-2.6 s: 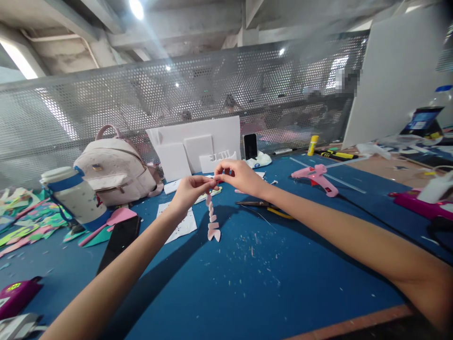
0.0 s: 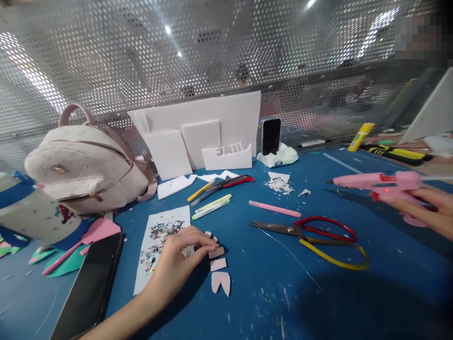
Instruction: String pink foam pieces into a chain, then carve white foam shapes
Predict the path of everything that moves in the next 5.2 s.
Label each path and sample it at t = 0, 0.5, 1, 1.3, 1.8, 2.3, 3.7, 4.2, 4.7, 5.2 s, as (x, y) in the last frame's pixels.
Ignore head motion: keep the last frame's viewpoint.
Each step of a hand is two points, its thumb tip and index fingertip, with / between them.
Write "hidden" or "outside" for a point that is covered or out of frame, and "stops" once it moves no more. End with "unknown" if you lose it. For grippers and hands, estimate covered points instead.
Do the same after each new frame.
pink hot glue gun: (350, 191) (316, 192) (260, 209) (260, 211) (261, 213) (259, 213) (257, 214) (255, 215) stops
left hand: (214, 242)/(220, 249) (225, 236)/(223, 243) (239, 235)/(236, 244) (245, 236)/(242, 246) (246, 238)/(243, 251) (241, 239)/(242, 250) stops

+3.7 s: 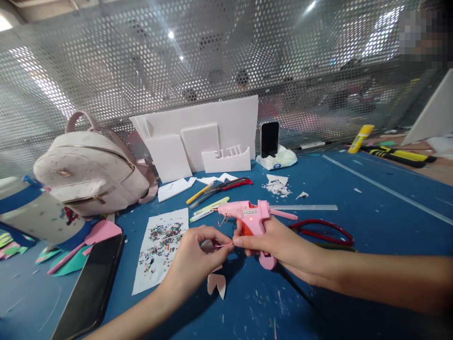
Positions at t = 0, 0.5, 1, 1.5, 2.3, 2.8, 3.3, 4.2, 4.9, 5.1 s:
pink hot glue gun: (253, 217) (251, 217) (249, 216) (248, 216) (248, 215) (248, 215) (249, 215) (270, 218) (271, 229) (273, 236)
left hand: (234, 243)/(235, 251) (233, 242)/(235, 251) (233, 243)/(235, 251) (233, 240)/(234, 250) (231, 240)/(231, 255) (228, 238)/(232, 255) (224, 235)/(229, 254) (216, 232)/(222, 248) (215, 236)/(220, 250) (216, 236)/(222, 251)
right hand: (231, 240)/(236, 235) (231, 240)/(236, 232) (230, 237)/(235, 230) (230, 238)/(235, 230) (228, 236)/(235, 230) (228, 237)/(235, 230) (230, 227)/(234, 225) (252, 226)/(265, 249) (258, 239)/(257, 250) (258, 247)/(259, 257)

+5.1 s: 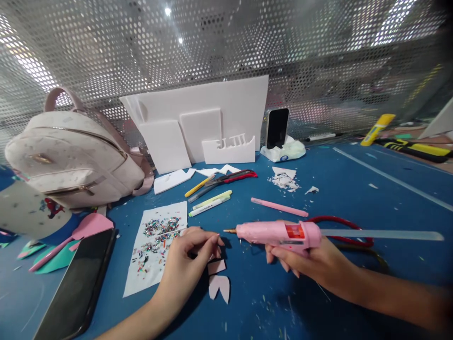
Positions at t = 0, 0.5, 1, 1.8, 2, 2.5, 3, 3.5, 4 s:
right hand: (266, 248)/(267, 257) (268, 252)/(272, 265) (267, 250)/(279, 265) (265, 251)/(259, 250) (266, 250)/(274, 265) (266, 251)/(273, 264) (266, 250)/(286, 273) (267, 248)/(287, 266) (265, 247)/(285, 266)

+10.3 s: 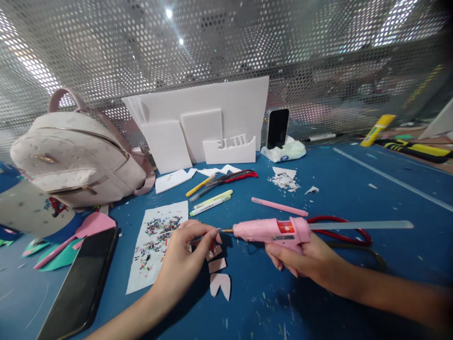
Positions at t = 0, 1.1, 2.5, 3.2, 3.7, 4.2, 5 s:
pink hot glue gun: (277, 232) (280, 232) (289, 223) (397, 186) (400, 189) (406, 193) (406, 193)
right hand: (263, 246)/(277, 266) (263, 244)/(279, 266) (270, 234)/(277, 256) (376, 196)/(385, 209) unknown

